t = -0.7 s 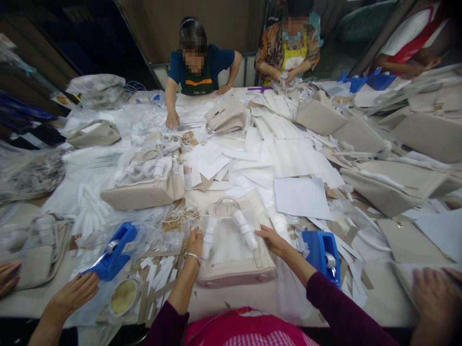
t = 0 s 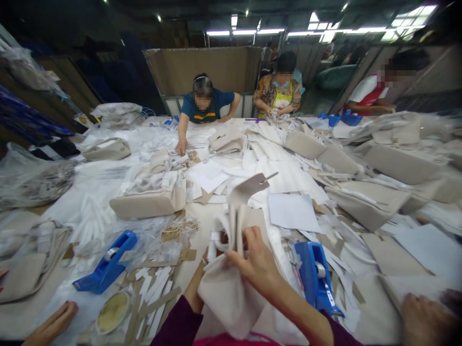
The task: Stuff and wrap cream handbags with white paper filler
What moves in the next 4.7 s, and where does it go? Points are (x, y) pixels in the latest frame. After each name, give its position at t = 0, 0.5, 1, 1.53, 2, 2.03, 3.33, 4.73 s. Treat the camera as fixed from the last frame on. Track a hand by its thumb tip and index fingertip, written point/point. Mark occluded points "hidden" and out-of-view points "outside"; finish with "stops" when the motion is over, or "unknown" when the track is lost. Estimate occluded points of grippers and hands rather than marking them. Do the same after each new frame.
right hand: (231, 252)/(239, 242) (211, 265)/(207, 257) (254, 242)/(246, 248) (256, 236)/(256, 231) (247, 231)/(249, 221) (247, 231)/(248, 221) (248, 235)/(244, 236) (244, 234)/(239, 232)

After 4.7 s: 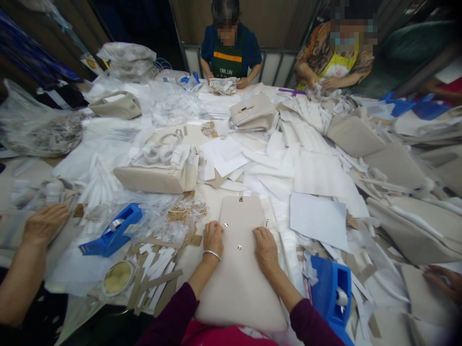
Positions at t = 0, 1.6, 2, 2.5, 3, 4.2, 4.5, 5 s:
left hand: (219, 234)/(225, 232) (245, 268)/(249, 243) (246, 263)/(249, 243) unknown

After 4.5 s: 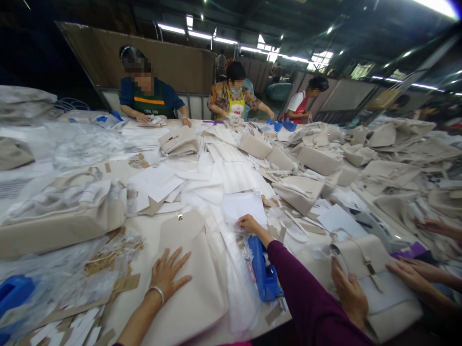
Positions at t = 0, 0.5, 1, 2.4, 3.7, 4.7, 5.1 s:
white paper sheet: (244, 209) (238, 211) (189, 254) (172, 265) (177, 264) (183, 260) (180, 262)
right hand: (240, 225)/(240, 227) (246, 203)/(246, 205) (179, 265)/(180, 263) (177, 260)/(175, 246) (178, 261)/(175, 247) (181, 252)/(191, 237) (182, 252)/(191, 239)

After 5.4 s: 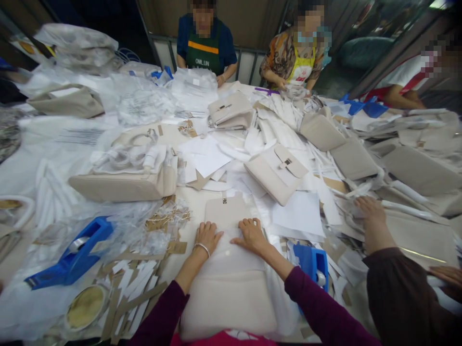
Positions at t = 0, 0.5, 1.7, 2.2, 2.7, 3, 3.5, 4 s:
narrow white paper strip: hidden hidden hidden hidden (306, 213) (221, 217) (225, 228) (225, 231)
right hand: (232, 239)/(240, 230) (239, 235)/(235, 226) (297, 209)/(291, 207) unknown

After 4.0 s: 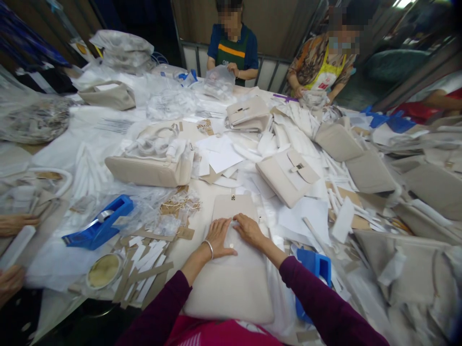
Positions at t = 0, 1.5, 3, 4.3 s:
cream handbag with wrapped handles: (231, 267) (232, 276) (230, 279) (235, 282)
white paper sheet: (232, 245) (231, 257) hidden hidden
left hand: (236, 256)/(232, 219) (236, 257)/(234, 235) (220, 262)/(215, 234) (221, 266)/(214, 233)
right hand: (236, 226)/(234, 222) (232, 235)/(233, 232) (234, 258)/(230, 255) (228, 264)/(235, 260)

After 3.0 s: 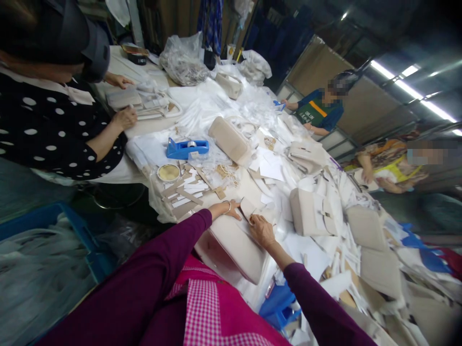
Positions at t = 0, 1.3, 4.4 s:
right hand: (253, 225)/(251, 223) (252, 223)/(255, 226) (320, 241)/(330, 231)

